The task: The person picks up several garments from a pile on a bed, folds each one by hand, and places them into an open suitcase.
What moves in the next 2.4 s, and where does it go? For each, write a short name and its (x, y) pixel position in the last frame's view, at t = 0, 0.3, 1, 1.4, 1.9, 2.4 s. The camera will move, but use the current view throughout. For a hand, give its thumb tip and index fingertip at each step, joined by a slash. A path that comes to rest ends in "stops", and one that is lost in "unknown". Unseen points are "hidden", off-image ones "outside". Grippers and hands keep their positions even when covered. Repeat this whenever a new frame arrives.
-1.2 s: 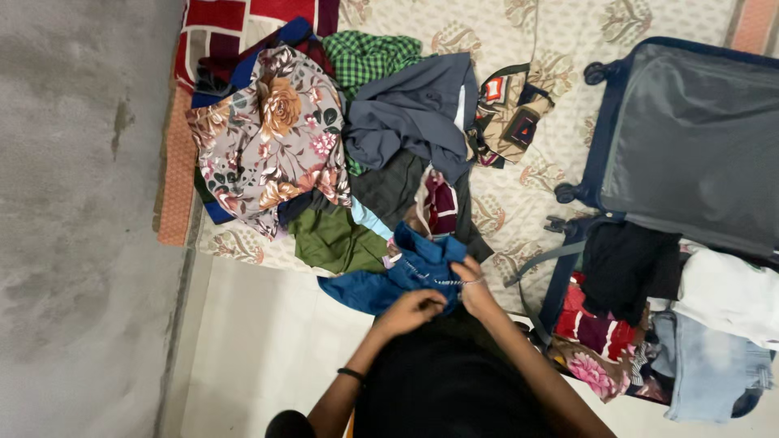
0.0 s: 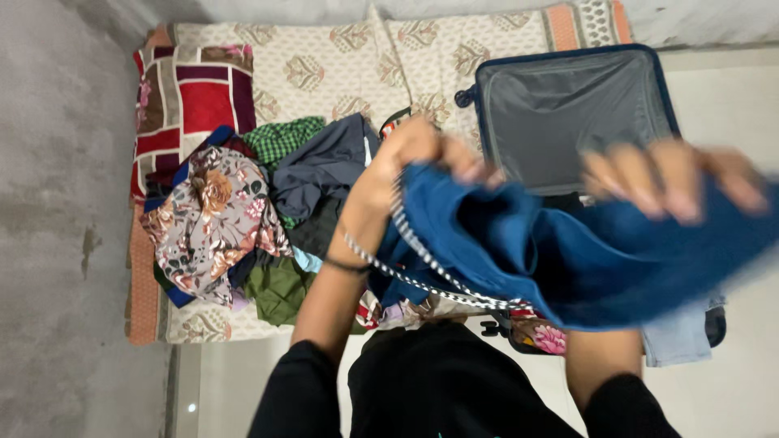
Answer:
blue drawstring pants: (572, 249) (507, 141) (560, 215) (547, 340) (607, 330) (663, 331)
left hand: (421, 195)/(412, 175) (518, 121)/(499, 44) (487, 302)/(496, 280) (536, 348)/(555, 331) (598, 249)/(605, 274) (673, 289)/(658, 289)
right hand: (733, 200)/(739, 211) (555, 113)/(552, 69) (641, 160)/(641, 145) (541, 295)/(540, 286) (603, 390)/(599, 361) (678, 340)/(667, 325)

